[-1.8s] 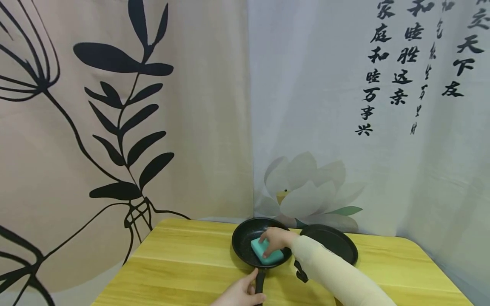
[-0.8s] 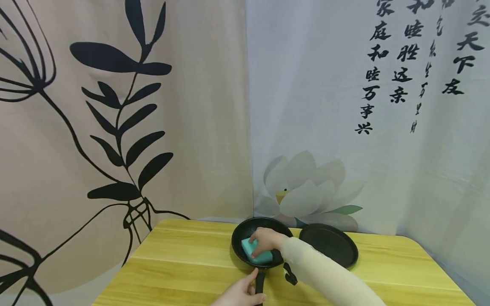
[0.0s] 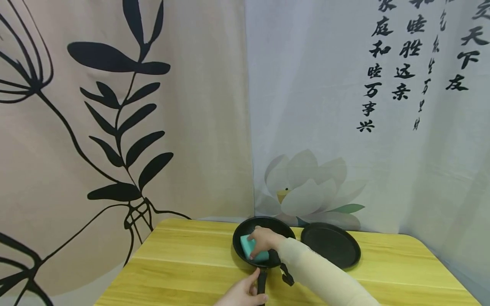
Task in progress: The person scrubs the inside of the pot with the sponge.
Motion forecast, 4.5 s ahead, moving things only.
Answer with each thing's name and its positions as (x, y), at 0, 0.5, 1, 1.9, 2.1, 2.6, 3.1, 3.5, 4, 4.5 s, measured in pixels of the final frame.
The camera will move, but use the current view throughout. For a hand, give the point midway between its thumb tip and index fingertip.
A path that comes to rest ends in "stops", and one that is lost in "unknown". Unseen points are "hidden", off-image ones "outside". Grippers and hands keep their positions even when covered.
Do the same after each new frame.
teal sponge: (253, 247) (253, 246) (254, 243) (257, 240) (259, 240) (263, 238) (268, 240) (271, 243) (273, 246) (269, 248)
right hand: (244, 248) (242, 246) (243, 244) (247, 239) (248, 239) (253, 237) (258, 239) (262, 245) (264, 248) (259, 252)

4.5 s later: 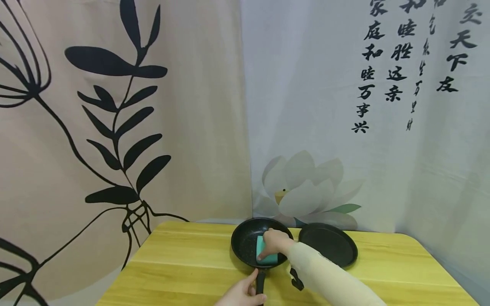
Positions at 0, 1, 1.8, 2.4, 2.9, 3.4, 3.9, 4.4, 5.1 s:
teal sponge: (266, 249) (256, 249) (253, 244) (257, 242) (263, 243) (267, 246) (268, 247) (267, 245) (270, 235)
right hand: (257, 253) (245, 251) (242, 243) (247, 241) (254, 242) (257, 245) (256, 247) (256, 246) (260, 234)

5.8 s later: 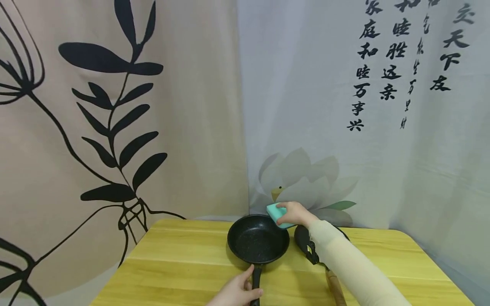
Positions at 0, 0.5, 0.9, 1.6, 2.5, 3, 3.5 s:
teal sponge: (280, 215) (298, 210) (315, 209) (340, 213) (363, 230) (371, 240) (373, 245)
right hand: (271, 214) (289, 208) (306, 207) (333, 211) (357, 225) (364, 236) (365, 242)

